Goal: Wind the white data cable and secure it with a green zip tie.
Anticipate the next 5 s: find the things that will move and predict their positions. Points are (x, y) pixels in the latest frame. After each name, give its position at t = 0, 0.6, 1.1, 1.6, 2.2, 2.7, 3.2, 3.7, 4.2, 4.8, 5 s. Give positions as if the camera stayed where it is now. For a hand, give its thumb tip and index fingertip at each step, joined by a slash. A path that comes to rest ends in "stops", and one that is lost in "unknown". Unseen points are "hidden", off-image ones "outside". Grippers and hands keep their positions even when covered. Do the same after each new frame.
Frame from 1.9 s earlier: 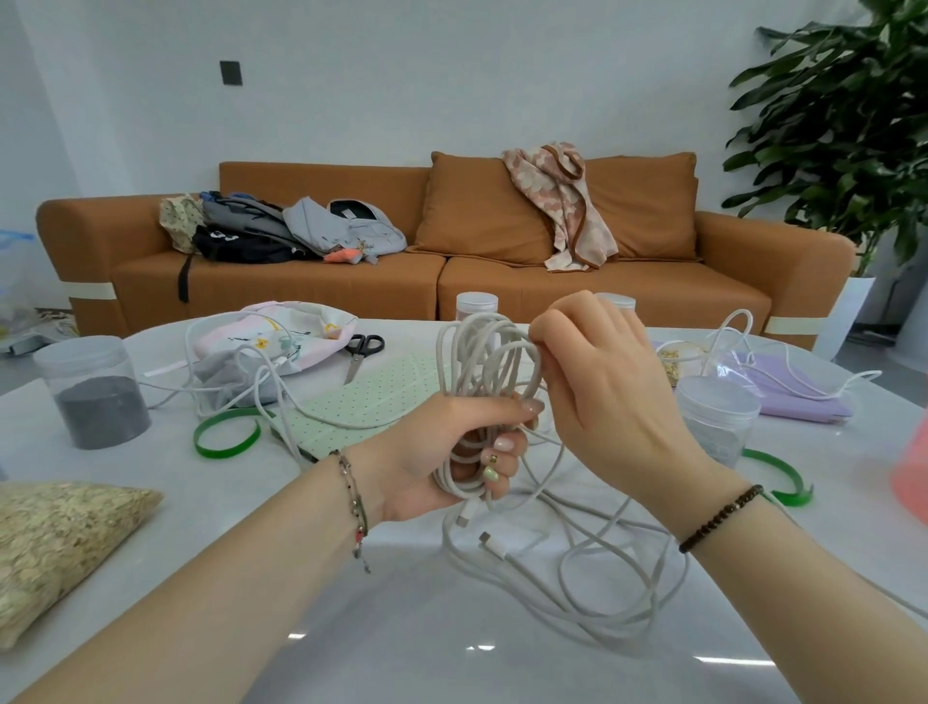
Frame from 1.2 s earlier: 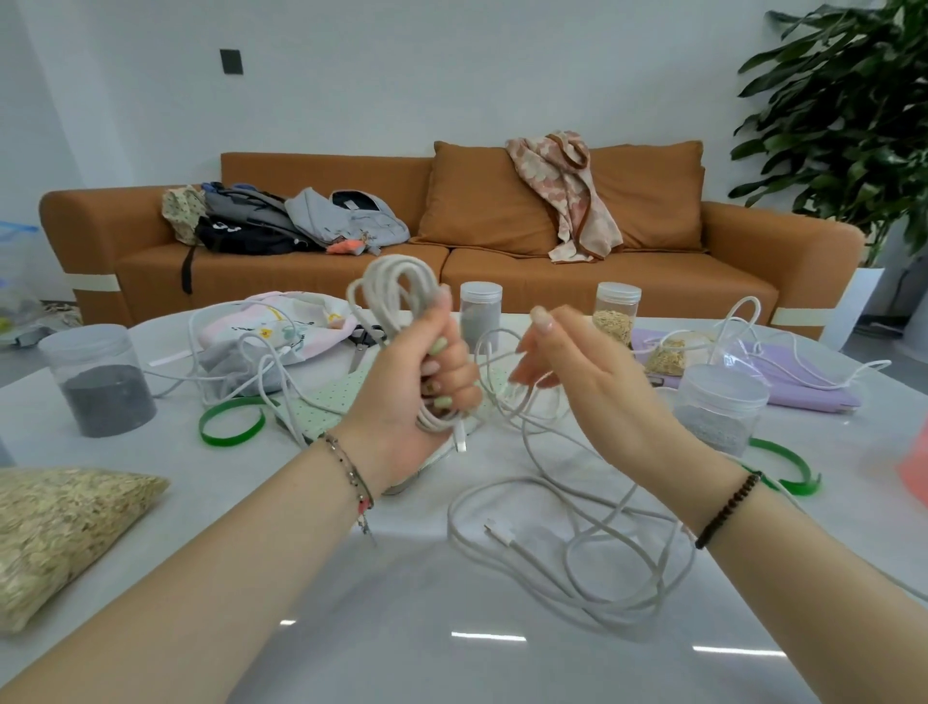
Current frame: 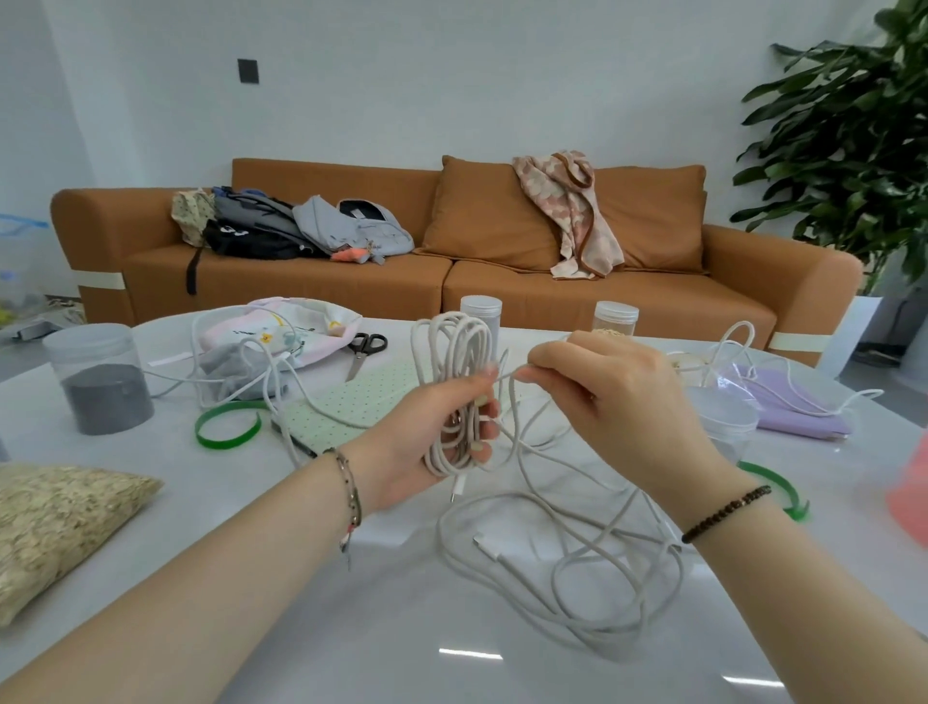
white data cable: (457, 366) (462, 363) (481, 374) (458, 360) (364, 327) (436, 350) (427, 333) (368, 337) (332, 310) (376, 326) (441, 354)
left hand: (503, 373)/(495, 402) (507, 358)/(510, 392) (525, 373)/(510, 421) (500, 357)/(482, 392) (406, 307)/(401, 341) (498, 345)/(477, 366) (460, 340)/(461, 367) (349, 302)/(389, 306) (389, 296)/(373, 321) (424, 307)/(414, 352) (476, 345)/(480, 390)
right hand: (530, 359)/(546, 372) (524, 361)/(536, 376) (521, 373)/(571, 376) (537, 351)/(564, 368) (550, 353)/(531, 349) (533, 367)/(513, 362) (495, 398)/(516, 407) (505, 394)/(528, 418) (491, 431)/(533, 445) (489, 390)/(494, 394) (506, 366)/(513, 376)

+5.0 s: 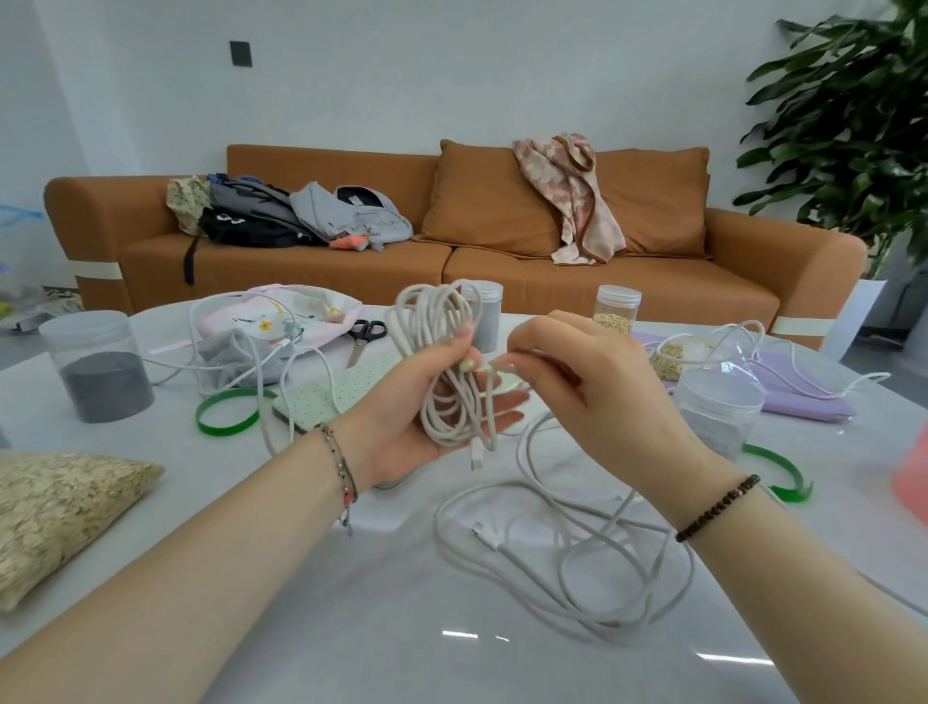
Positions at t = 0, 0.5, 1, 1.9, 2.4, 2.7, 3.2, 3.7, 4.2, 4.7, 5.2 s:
white data cable: (442, 337) (459, 342) (447, 340) (449, 337) (464, 334) (429, 318) (442, 325) (458, 317) (432, 358) (434, 344) (368, 313)
left hand: (478, 327)/(482, 373) (494, 331)/(488, 380) (486, 332)/(481, 380) (483, 349)/(487, 363) (495, 343)/(484, 389) (464, 321)/(466, 361) (468, 323)/(473, 370) (489, 320)/(474, 368) (472, 372)/(471, 400) (457, 308)/(475, 388) (427, 314)/(424, 346)
right hand: (508, 348)/(515, 359) (508, 356)/(571, 371) (516, 351)/(524, 371) (536, 339)/(543, 365) (534, 337)/(534, 356) (540, 342)/(552, 375) (548, 336)/(571, 387) (555, 316)/(576, 354) (469, 344)/(467, 341) (486, 329)/(489, 357) (449, 365)/(478, 392)

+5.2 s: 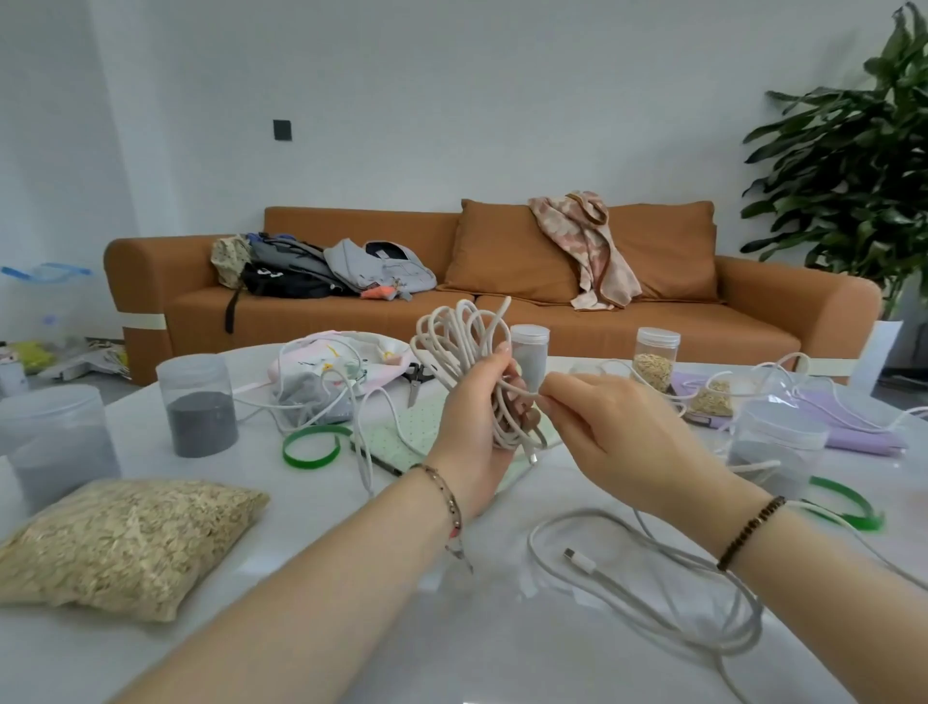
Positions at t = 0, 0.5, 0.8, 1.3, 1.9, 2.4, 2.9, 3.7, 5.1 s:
white data cable: (467, 351) (401, 371) (346, 369) (409, 390) (464, 428) (477, 448) (493, 447) (460, 397) (428, 407)
left hand: (514, 352)/(517, 380) (430, 353)/(450, 399) (384, 345)/(395, 390) (457, 394)/(440, 430) (515, 431)/(501, 471) (503, 517)/(509, 499) (525, 484)/(528, 491) (507, 418)/(481, 440) (497, 414)/(509, 403)
right hand: (546, 396)/(571, 421) (520, 441)/(538, 467) (513, 467)/(534, 487) (544, 453)/(560, 482) (546, 448)/(535, 445) (532, 454)/(544, 462) (553, 444)/(596, 439) (567, 401)/(576, 420) (549, 431)/(510, 411)

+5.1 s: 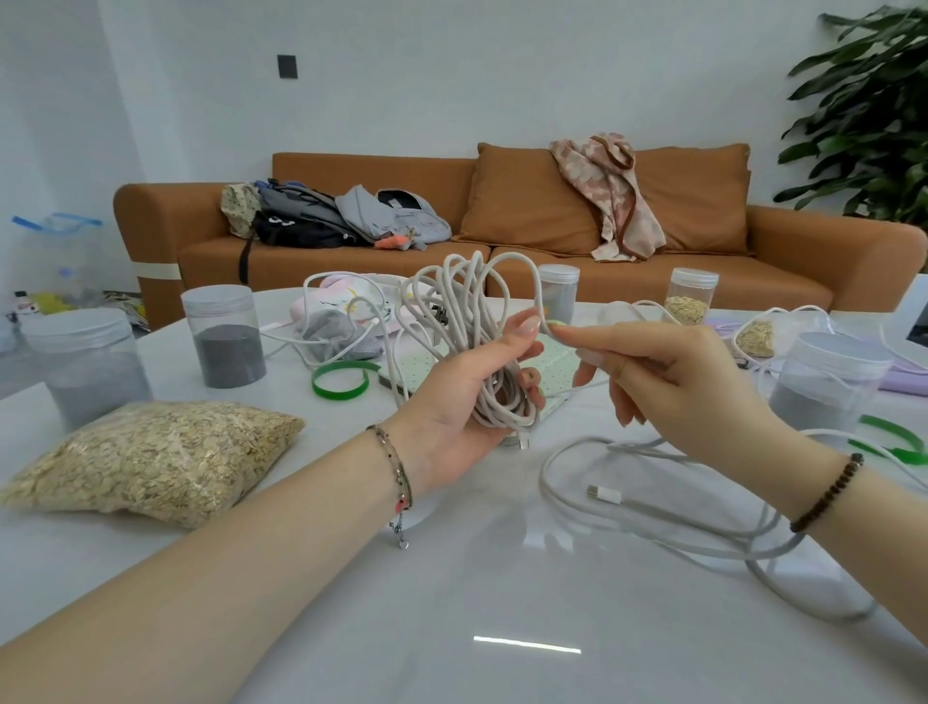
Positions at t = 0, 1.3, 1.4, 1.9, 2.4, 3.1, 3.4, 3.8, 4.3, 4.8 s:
white data cable: (468, 327) (478, 329) (487, 333) (524, 374) (479, 328) (532, 365) (413, 290) (490, 340) (504, 347) (436, 304)
left hand: (545, 332)/(555, 322) (540, 351)/(548, 351) (554, 360)/(546, 363) (566, 441)/(570, 419) (507, 372)/(501, 360) (557, 426)/(530, 414) (478, 302)/(460, 315) (539, 350)/(554, 363) (583, 377)/(558, 361) (487, 309)/(506, 325)
right hand: (595, 353)/(557, 330) (591, 362)/(575, 374) (588, 363)/(585, 387) (565, 392)/(616, 418) (589, 345)/(582, 372) (601, 340)/(602, 365) (608, 333)/(592, 358) (597, 350)/(588, 374) (579, 373)/(576, 402) (558, 388)/(563, 403)

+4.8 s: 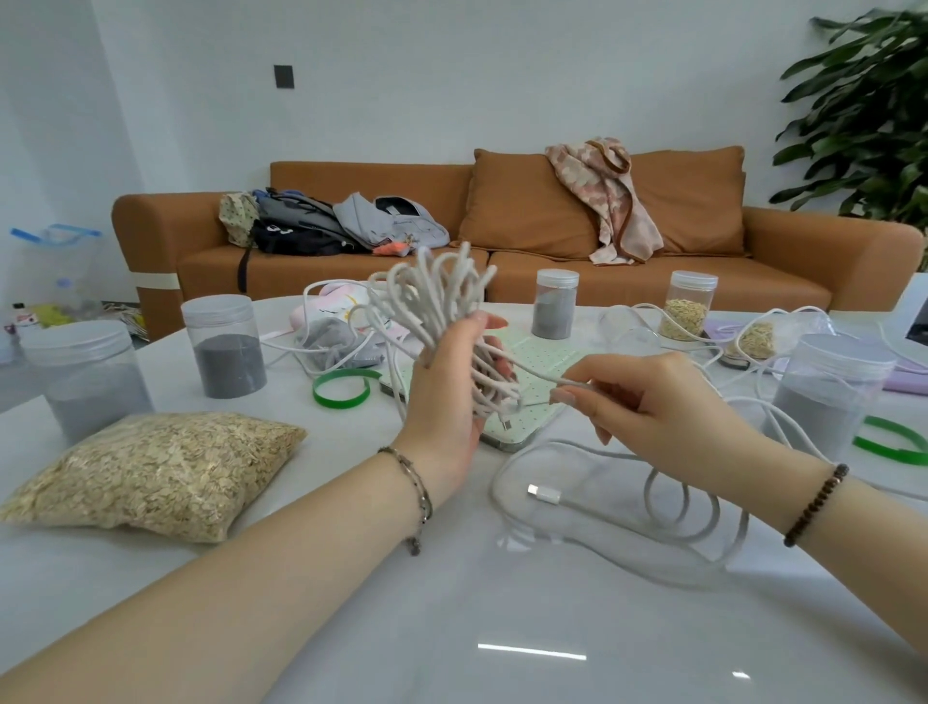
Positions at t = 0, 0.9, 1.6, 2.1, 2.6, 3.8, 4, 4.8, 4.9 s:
white data cable: (438, 312) (415, 309) (584, 406) (591, 402) (527, 383) (319, 280) (297, 285) (457, 308) (471, 318)
left hand: (489, 316)/(508, 332) (472, 298)/(477, 329) (597, 455)/(568, 454) (627, 474)/(599, 469) (573, 420)/(552, 425) (364, 250)/(385, 280) (333, 247)/(358, 296) (501, 318)/(485, 344) (517, 341)/(504, 362)
right hand: (562, 395)/(567, 409) (581, 375)/(572, 382) (587, 348)/(558, 314) (590, 319)/(582, 358) (507, 303)/(541, 343) (485, 412)/(511, 438) (484, 458)/(526, 469) (636, 307)/(616, 302) (633, 310)/(599, 301)

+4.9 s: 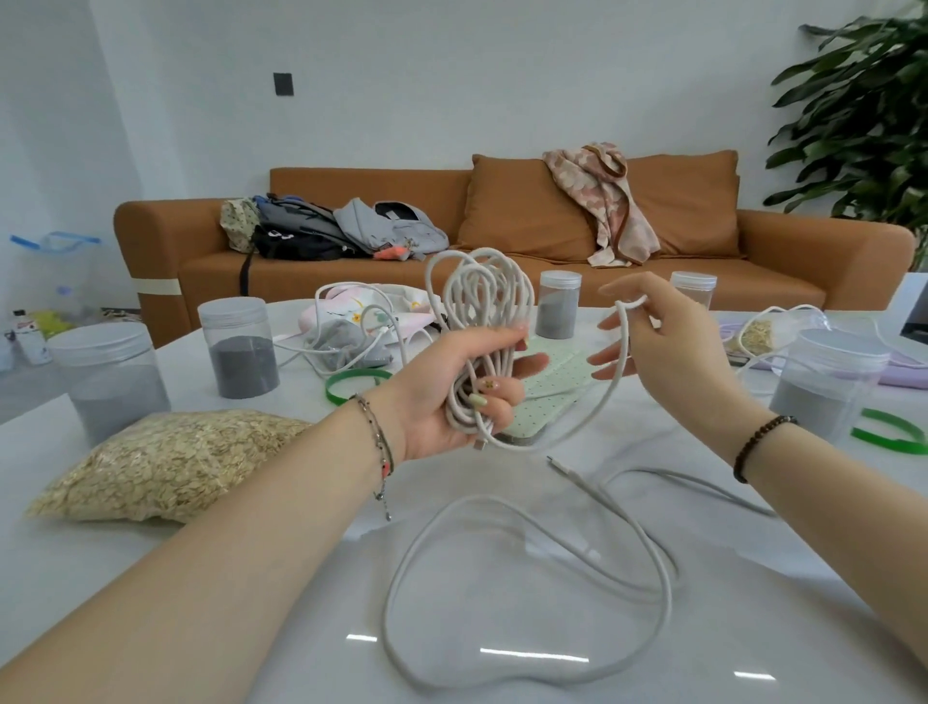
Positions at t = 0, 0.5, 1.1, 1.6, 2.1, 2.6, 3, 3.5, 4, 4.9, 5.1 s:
white data cable: (483, 316) (549, 358) (511, 342) (501, 338) (512, 344) (545, 365) (408, 296) (433, 313) (470, 328) (465, 324) (438, 312)
left hand: (530, 337)/(517, 358) (575, 379)/(612, 407) (553, 365)/(558, 390) (548, 362)/(545, 375) (563, 364)/(559, 378) (588, 398)/(559, 414) (453, 275)/(452, 314) (490, 299)/(475, 329) (516, 304)/(530, 345) (521, 341)/(515, 348) (491, 327)/(495, 322)
right hand: (638, 308)/(606, 299) (667, 306)/(630, 298) (555, 361)/(541, 302) (559, 339)/(565, 341) (571, 315)/(577, 342) (588, 288)/(598, 354) (562, 315)/(564, 353) (574, 312)/(575, 329) (535, 338)/(539, 344) (536, 347)/(531, 350) (526, 357)/(530, 367)

